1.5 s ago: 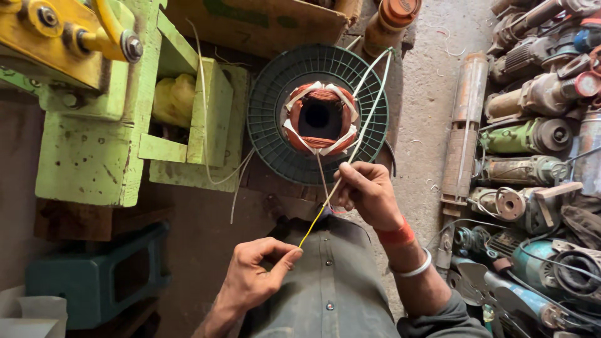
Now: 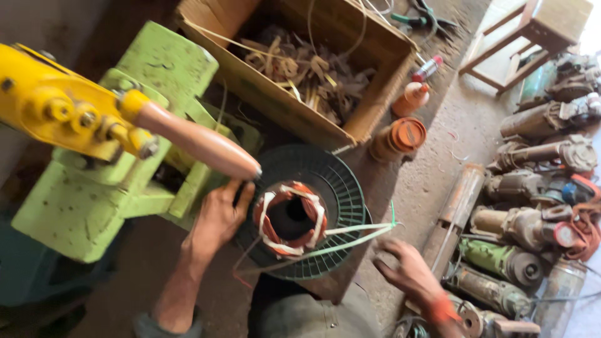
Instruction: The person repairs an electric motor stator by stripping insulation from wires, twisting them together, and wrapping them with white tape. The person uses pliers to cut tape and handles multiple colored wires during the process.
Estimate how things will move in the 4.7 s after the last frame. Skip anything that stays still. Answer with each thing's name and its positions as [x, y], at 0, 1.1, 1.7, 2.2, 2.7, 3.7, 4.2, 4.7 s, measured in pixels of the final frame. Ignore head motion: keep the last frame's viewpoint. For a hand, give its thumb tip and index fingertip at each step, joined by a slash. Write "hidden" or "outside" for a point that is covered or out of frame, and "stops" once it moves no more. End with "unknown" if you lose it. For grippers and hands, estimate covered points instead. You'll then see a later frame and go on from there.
open cardboard box: [300, 61] [300, 61] [308, 99] [313, 103] [312, 106] [308, 112] [300, 110] [303, 118]
tangle of cloth tape scraps: [305, 75] [305, 75] [315, 90] [338, 79] [325, 84] [321, 76] [337, 92] [330, 92]
long curved white sleeving: [362, 23] outside outside [385, 7] [465, 77] [490, 58] stops
left hand: [251, 188]/[245, 173] [293, 245]/[282, 234] [313, 192]/[299, 180] [354, 45]/[341, 20] [362, 114]/[351, 91] [382, 72]/[380, 71] [354, 44]/[336, 29] [406, 102]/[361, 52]
right hand: [378, 263]/[377, 250] [376, 73]/[367, 65] [366, 129]/[360, 126] [362, 134]/[359, 135] [362, 142]/[352, 138] [356, 133]/[346, 133] [359, 136]/[357, 133] [353, 149]/[349, 146]

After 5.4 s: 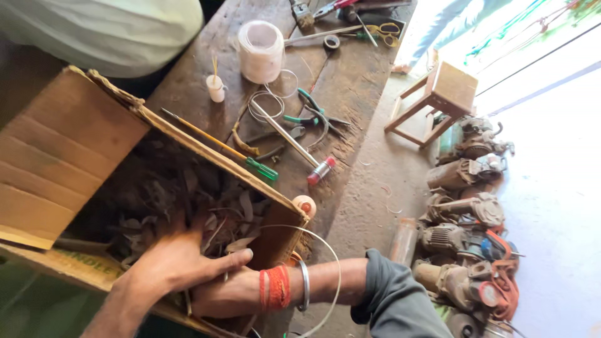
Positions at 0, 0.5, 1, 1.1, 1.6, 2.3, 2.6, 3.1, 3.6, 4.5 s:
open cardboard box: [141, 211] [132, 212] [130, 208] [131, 210] [188, 200] [188, 200] [193, 194] [182, 196] [156, 191] [176, 193]
tangle of cloth tape scraps: [178, 202] [168, 201] [193, 205] [200, 206] [180, 214] [163, 210] [164, 204] [174, 202] [175, 199] [171, 218]
cream sleeving offcut: hidden hidden hidden hidden hidden [99, 248] [99, 248] [99, 248] [99, 248] [112, 206]
left hand: [246, 259]/[209, 195] [193, 212]/[183, 202] [182, 204]/[154, 179] [169, 199]/[142, 176] [76, 217]/outside outside [49, 151]/outside [63, 128]/[50, 95] [107, 180]/[103, 186] [86, 208]/[99, 196]
right hand: [209, 305]/[208, 299] [181, 302]/[162, 286] [193, 274]/[168, 236] [193, 273]/[169, 236] [216, 273]/[195, 249] [204, 281]/[187, 244] [212, 272]/[186, 241] [210, 271]/[191, 238] [205, 271]/[186, 239] [196, 276]/[180, 248]

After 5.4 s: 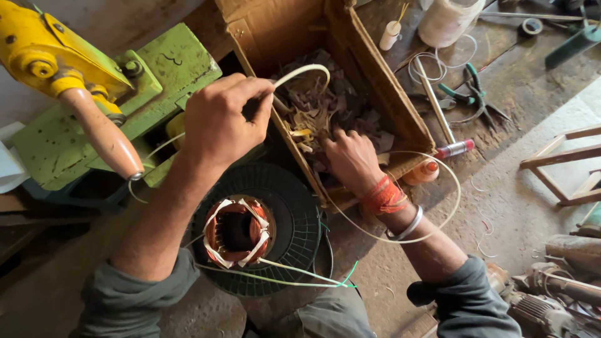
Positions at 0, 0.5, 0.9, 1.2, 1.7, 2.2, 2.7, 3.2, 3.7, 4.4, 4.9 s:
open cardboard box: [329, 99] [329, 99] [329, 99] [329, 99] [328, 86] [329, 94] [327, 97] [327, 96] [326, 93] stops
tangle of cloth tape scraps: [324, 113] [331, 101] [328, 82] [334, 85] [335, 97] [323, 89] [337, 110] [339, 101] [344, 93] [339, 96] [335, 92]
cream sleeving offcut: [302, 70] [329, 64] hidden hidden hidden hidden hidden hidden hidden hidden hidden
left hand: [270, 95]/[269, 89] [315, 143]/[304, 66] [291, 91]/[290, 76] [277, 62]/[280, 54] [286, 50]/[287, 45] [344, 126]/[355, 104] [319, 65]/[319, 71] [322, 73]/[332, 64] [328, 70]/[339, 59] [316, 59]/[326, 49] unknown
right hand: [331, 152]/[332, 148] [337, 133]/[331, 114] [336, 107]/[336, 87] [326, 151]/[332, 151] [337, 173]/[336, 142] [345, 176]/[338, 151] [346, 174]/[335, 148] [348, 172]/[335, 146] [348, 171]/[336, 146] stops

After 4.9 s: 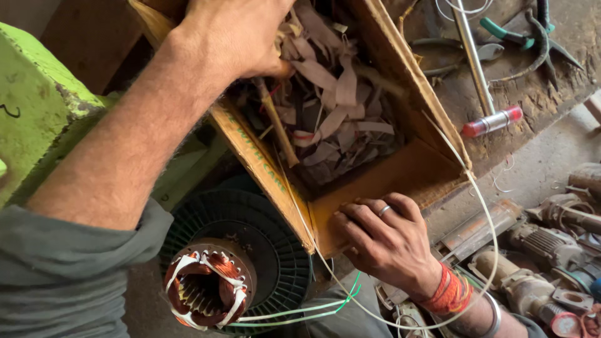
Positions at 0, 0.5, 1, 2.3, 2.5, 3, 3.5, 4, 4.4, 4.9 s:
open cardboard box: [315, 103] [312, 107] [308, 102] [296, 90] [297, 90] [298, 92] [298, 91] [295, 92] [296, 90] [298, 87]
tangle of cloth tape scraps: [328, 102] [321, 103] [290, 63] [247, 71] [246, 71] [254, 68] [253, 63] [247, 66] [256, 65] [277, 64]
right hand: [350, 240]/[335, 214] [351, 238]/[339, 211] [353, 241]/[341, 211] [356, 240]/[347, 212] stops

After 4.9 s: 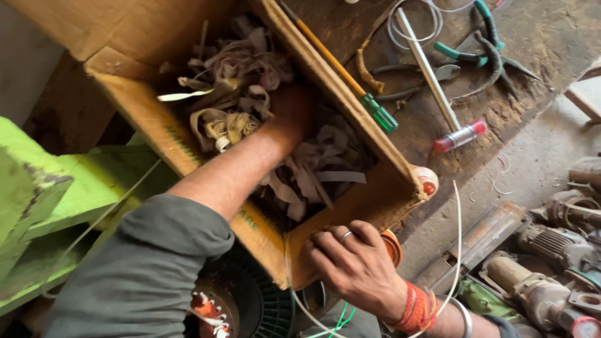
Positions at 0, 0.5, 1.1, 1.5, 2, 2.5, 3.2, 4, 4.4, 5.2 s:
open cardboard box: [258, 130] [273, 144] stops
tangle of cloth tape scraps: [249, 108] [254, 119] [204, 331] stops
long curved white sleeving: [457, 272] [502, 334] [448, 280] [281, 159] [353, 269] [327, 285] stops
short cream insulation sleeve: hidden hidden [233, 245] outside outside outside outside outside outside outside
dark metal scissors: hidden hidden [311, 311] [311, 311] hidden hidden outside outside outside outside
left hand: [301, 111]/[306, 101] [300, 122]/[301, 117] [205, 244]/[215, 215] outside outside outside outside outside outside outside
right hand: [323, 267]/[309, 242] [326, 315]/[314, 293] outside/[539, 329] [271, 204]/[273, 191] outside outside/[291, 329] outside/[298, 330] outside outside outside

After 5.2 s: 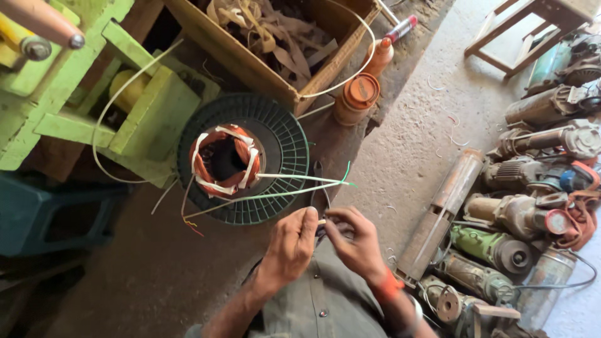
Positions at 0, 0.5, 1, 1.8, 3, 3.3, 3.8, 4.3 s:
short cream insulation sleeve: [321, 223] [363, 207] [367, 196] [405, 168] [392, 171] [390, 180] [354, 188] [351, 188]
long sleeved lead wire with green and yellow ends: [268, 195] [268, 195] [265, 194] [288, 201] [288, 194] [281, 193] stops
left hand: [313, 209]/[316, 225] [368, 217]/[354, 205] [356, 165]/[356, 163] [396, 182]/[397, 170] [343, 198]/[345, 188] [339, 195]/[342, 185] [341, 197]/[343, 184] [345, 193]/[344, 186]
right hand: [327, 225]/[327, 213] [368, 214]/[364, 210] [369, 199]/[371, 189] [409, 176]/[420, 158] [393, 178]/[392, 167] [390, 184]/[388, 180] [357, 194]/[356, 184] [361, 188]/[360, 191]

